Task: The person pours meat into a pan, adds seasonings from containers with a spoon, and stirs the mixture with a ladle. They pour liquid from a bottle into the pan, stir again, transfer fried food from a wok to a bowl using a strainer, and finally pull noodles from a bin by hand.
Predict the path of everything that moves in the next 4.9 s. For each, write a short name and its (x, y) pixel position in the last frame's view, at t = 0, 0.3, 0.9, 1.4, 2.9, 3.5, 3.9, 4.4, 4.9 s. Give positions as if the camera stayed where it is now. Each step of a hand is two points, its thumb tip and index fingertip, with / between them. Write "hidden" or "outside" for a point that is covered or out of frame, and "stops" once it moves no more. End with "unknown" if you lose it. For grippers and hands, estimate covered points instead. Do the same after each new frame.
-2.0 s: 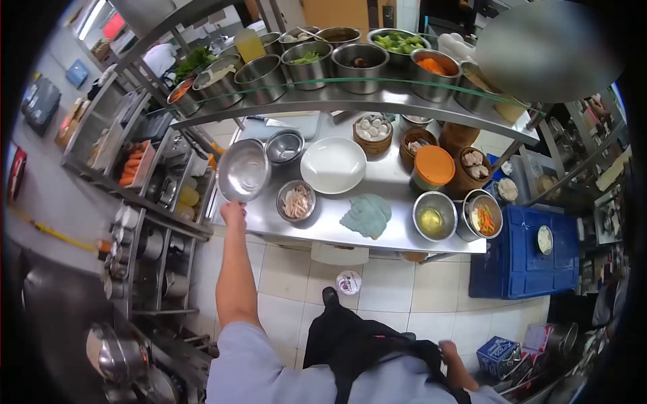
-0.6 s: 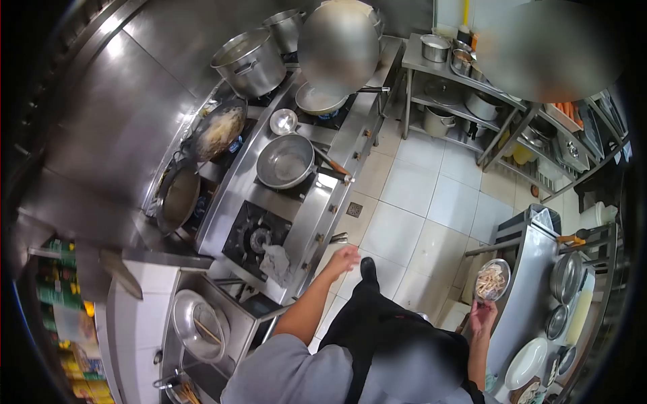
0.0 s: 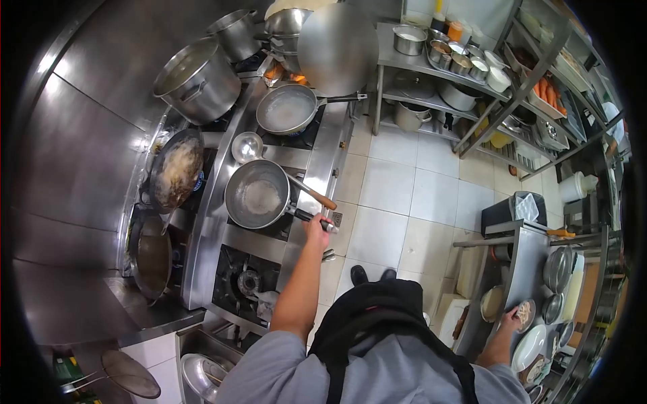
steel ladle with wooden handle: (286, 176) (286, 176) (281, 167) (284, 157) (265, 157) (257, 304) (271, 355) (279, 343) (270, 322)
grey cloth: (268, 306) (268, 306) (241, 250) (250, 187) (258, 290) (258, 290) (260, 290) (225, 286) (252, 273)
left hand: (321, 211)/(320, 212) (291, 258)/(280, 254) (248, 245)/(241, 244) (265, 189)/(255, 173) (295, 198)/(285, 190) (275, 334)/(276, 324) (303, 376)/(298, 368) (309, 372)/(301, 365) (298, 361)/(292, 354)
right hand: (523, 313)/(519, 308) (494, 269)/(486, 269) (331, 202)/(331, 201) (307, 219)/(309, 227) (320, 195)/(318, 184) (319, 272)/(319, 266) (278, 298)/(271, 296) (252, 301)/(247, 295) (264, 271)/(271, 266)

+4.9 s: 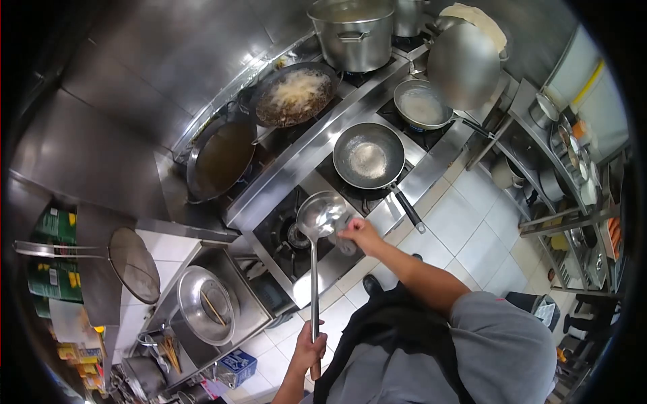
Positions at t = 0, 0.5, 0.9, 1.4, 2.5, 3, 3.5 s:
steel ladle with wooden handle: (314, 283) (287, 152) (294, 123) (289, 126) (334, 186) stops
grey cloth: (342, 232) (349, 246) stops
left hand: (326, 335)/(323, 324) (302, 177)/(302, 172) (307, 139)/(304, 140) (297, 137)/(292, 142) (376, 216)/(363, 206) unknown
right hand: (342, 235)/(351, 233) (363, 257)/(360, 241) (466, 297)/(465, 297) (455, 307)/(452, 309) (571, 136)/(571, 136) unknown

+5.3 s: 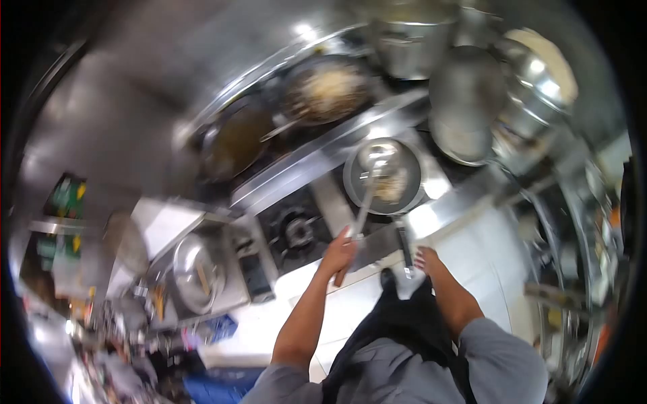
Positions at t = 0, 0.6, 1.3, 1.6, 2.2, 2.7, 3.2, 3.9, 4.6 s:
yellow stove lighter: hidden hidden (150, 358) (325, 307) (385, 224) (384, 228) (386, 227) (330, 306) (354, 223)
left hand: (356, 246)/(347, 227) (88, 295)/(80, 276) (150, 362)/(130, 358) (336, 319)/(324, 297) (392, 230)/(390, 232) (390, 231)/(387, 237) (392, 230)/(391, 234) (332, 316)/(336, 304) (357, 229)/(361, 232)
right hand: (420, 245)/(420, 247) (384, 261)/(382, 256) (411, 246)/(401, 259) (415, 246)/(409, 262) (461, 267)/(447, 272) (468, 340)/(463, 344) (485, 351)/(481, 350) (436, 369)/(435, 370) (430, 368)/(432, 369)

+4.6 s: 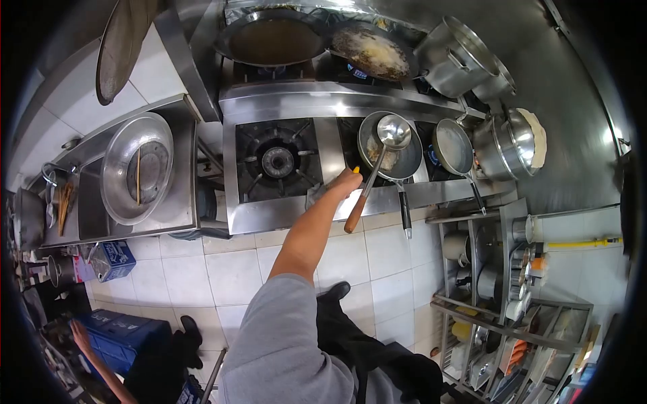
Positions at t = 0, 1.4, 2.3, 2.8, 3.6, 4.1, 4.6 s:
right hand: (383, 339)/(381, 342) (377, 311)/(371, 312) (361, 214)/(357, 213) (357, 212)/(351, 212) (348, 223)/(348, 224) (347, 217)/(347, 217) (351, 216)/(348, 216)

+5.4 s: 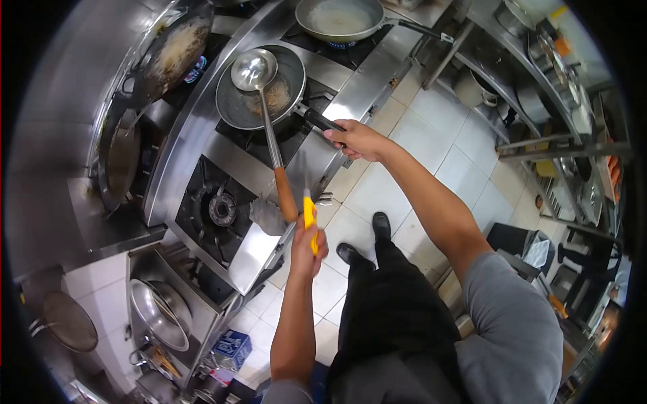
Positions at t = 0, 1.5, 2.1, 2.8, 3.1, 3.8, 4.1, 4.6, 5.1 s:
dark frying pan with black handle: (261, 88) (269, 96) stops
yellow stove lighter: (309, 215) (281, 158) (287, 159) (320, 260) (143, 360) hidden hidden hidden hidden
left hand: (316, 225)/(317, 213) (299, 146)/(306, 149) (306, 147)/(314, 150) (335, 269)/(312, 251) (149, 377)/(128, 379) unknown
right hand: (328, 136)/(329, 137) (327, 185)/(333, 175) (339, 199)/(346, 193) (422, 247)/(421, 248) (428, 213)/(427, 215) (325, 166)/(330, 172) (341, 162)/(344, 169) (458, 275)/(453, 272) unknown

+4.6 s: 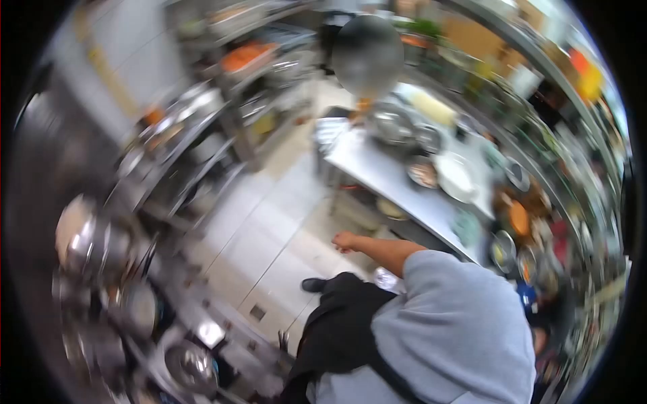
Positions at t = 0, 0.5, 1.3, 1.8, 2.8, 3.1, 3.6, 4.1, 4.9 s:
small steel bowl: (423, 173) (423, 173) (356, 191) (176, 319) (160, 316) (263, 240) (436, 143) hidden hidden
steel ladle with wooden handle: hidden hidden (235, 389) outside (223, 384) (227, 392) (222, 389) (218, 387) (228, 383)
pale meat slices: (423, 174) (423, 174) (358, 192) (183, 313) (197, 363) stops

